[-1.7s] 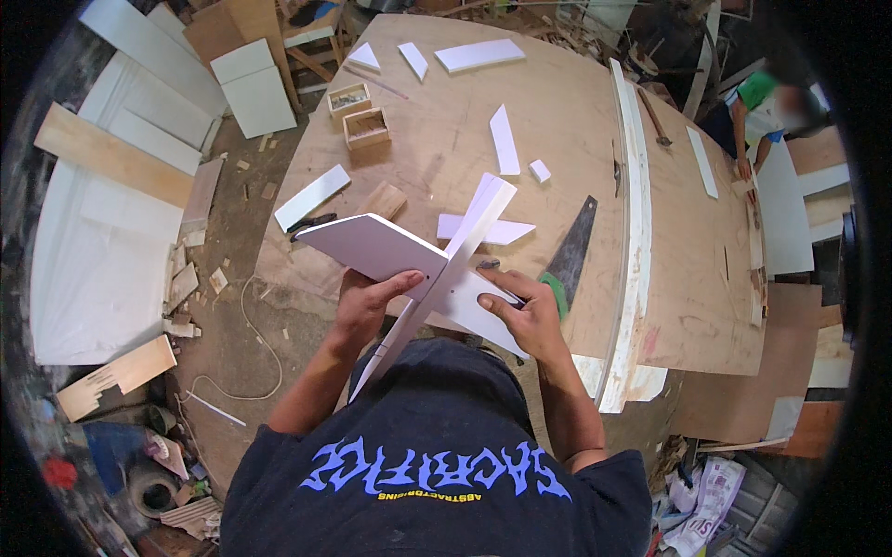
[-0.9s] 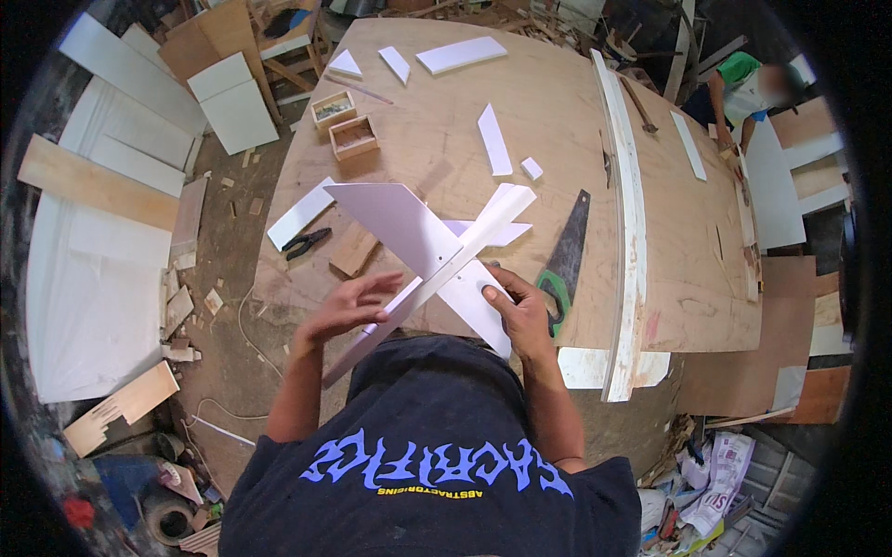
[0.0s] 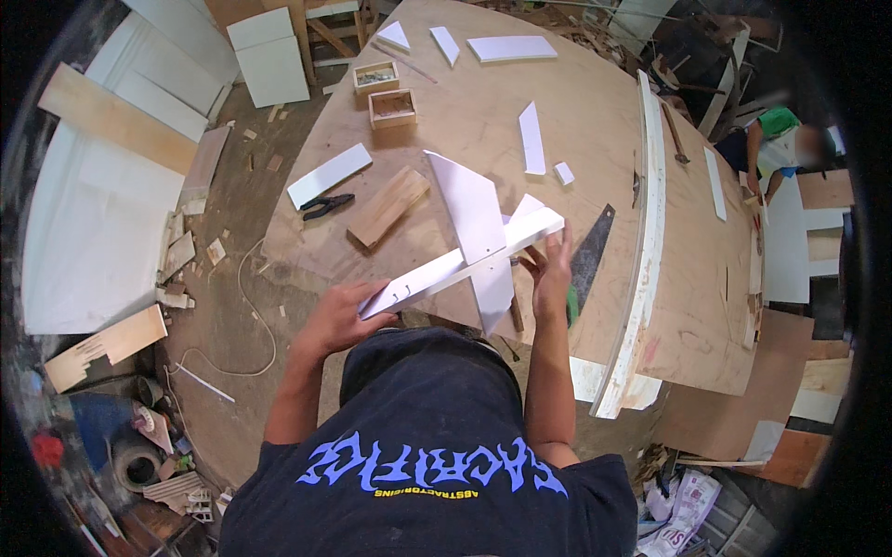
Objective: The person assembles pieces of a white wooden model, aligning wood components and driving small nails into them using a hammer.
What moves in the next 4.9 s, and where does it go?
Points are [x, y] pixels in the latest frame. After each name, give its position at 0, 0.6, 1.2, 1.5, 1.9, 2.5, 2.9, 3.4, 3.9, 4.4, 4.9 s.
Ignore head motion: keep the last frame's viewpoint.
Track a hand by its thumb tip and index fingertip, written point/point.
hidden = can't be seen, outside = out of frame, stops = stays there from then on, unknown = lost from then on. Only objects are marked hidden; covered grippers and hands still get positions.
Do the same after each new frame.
white wooden airplane model: [467, 263] [449, 263] [458, 282] [462, 298] [457, 336] [451, 330] stops
small hammer with wooden handle: [516, 306] [516, 306] [511, 318] [512, 374] [471, 424] [394, 358] [407, 324] [407, 324] [397, 328] [393, 317] [390, 315]
left hand: [392, 319]/[388, 283] [371, 299]/[372, 268] [379, 302]/[386, 267] [386, 300]/[398, 270] [396, 308]/[420, 289] [408, 287]/[433, 281] stops
right hand: [548, 235]/[560, 222] [545, 240]/[534, 228] [509, 313]/[523, 304] [499, 381]/[503, 382] [457, 431]/[452, 428] [379, 365]/[396, 364] [387, 333]/[410, 332] [386, 329]/[409, 334] [379, 324]/[396, 337] [380, 306]/[390, 324] [379, 303]/[387, 322]

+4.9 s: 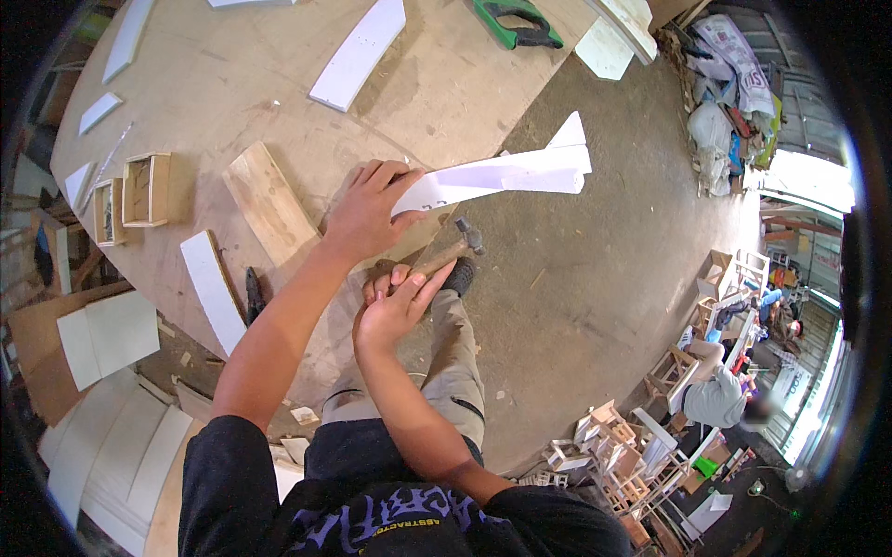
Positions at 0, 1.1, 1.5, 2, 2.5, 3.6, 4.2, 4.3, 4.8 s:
small hammer with wooden handle: [443, 256] [432, 255] [443, 260] [459, 251] [460, 241] [466, 246] [469, 226] [490, 230] [488, 230]
right hand: [424, 271]/[451, 262] [408, 276]/[437, 260] [415, 284]/[443, 256] [481, 265]/[463, 243] [493, 249]/[464, 236] [491, 244]/[468, 225] [484, 252]/[487, 216] stops

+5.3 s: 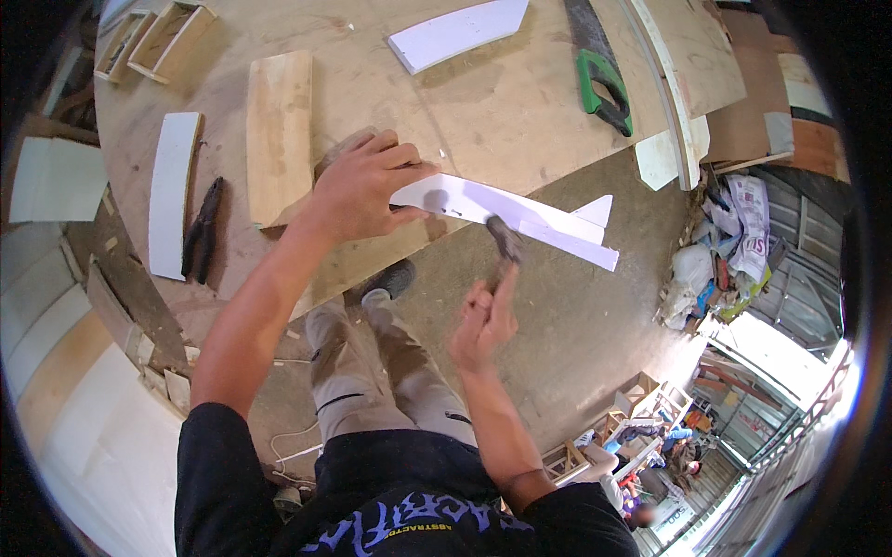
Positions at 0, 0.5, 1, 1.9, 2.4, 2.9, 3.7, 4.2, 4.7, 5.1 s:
white wooden airplane model: [507, 209] [507, 209] [512, 212] [511, 57] [417, 27] [409, 26] [279, 78] [350, 66] [455, 72] [486, 84]
small hammer with wooden handle: [500, 263] [498, 266] [512, 294] [589, 308] [536, 142] [571, 124] stops
left hand: [418, 213]/[436, 168] [418, 215]/[435, 166] [422, 220]/[429, 169] [395, 197]/[374, 169] [361, 183]/[316, 162] [406, 180]/[356, 171] [327, 237]/[303, 237] [338, 242]/[319, 233] [387, 234]/[365, 226] [408, 212]/[364, 204]
right hand: [478, 291]/[503, 261] [472, 288]/[494, 257] [484, 318]/[506, 288] [514, 271]/[529, 237] [494, 161]/[495, 130] [532, 122]/[525, 103] [474, 136]/[466, 97] [537, 96]/[523, 78] [561, 61]/[521, 48] [552, 49]/[522, 57]

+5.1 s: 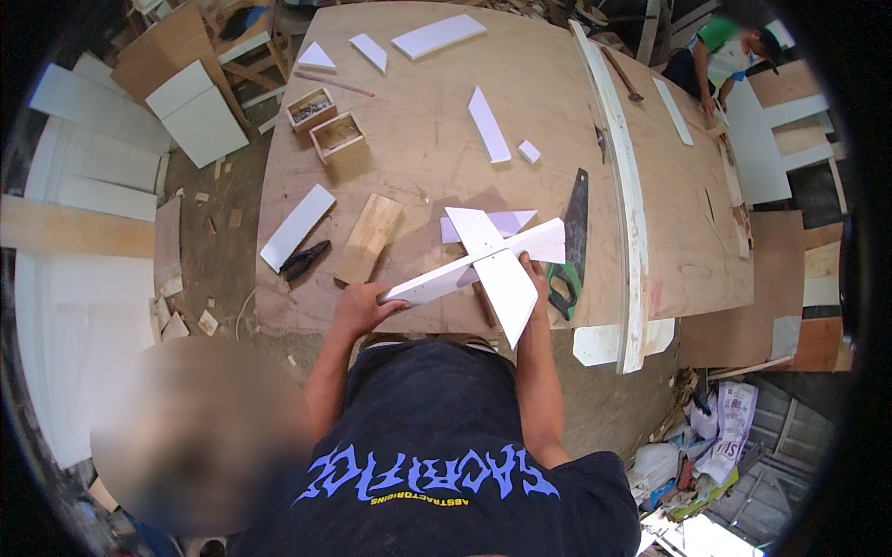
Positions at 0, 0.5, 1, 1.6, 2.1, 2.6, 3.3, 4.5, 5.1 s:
white wooden airplane model: [477, 263] [486, 310] [462, 383] [442, 342] [422, 316] [427, 321] [391, 325] [399, 327] [400, 326]
left hand: [407, 308]/[391, 294] [386, 271]/[377, 257] [388, 328]/[387, 319] [415, 285]/[412, 257] [443, 259]/[453, 240] [449, 265]/[445, 255] [354, 330]/[363, 320] [342, 344]/[326, 315] [347, 343]/[316, 317]
right hand: [525, 253]/[513, 252] [543, 343]/[537, 334] [515, 418]/[509, 411] [458, 392]/[453, 383] [425, 402]/[427, 401] [393, 374]/[409, 358] [417, 364]/[442, 348] [458, 320]/[463, 321] [468, 325]/[469, 328]

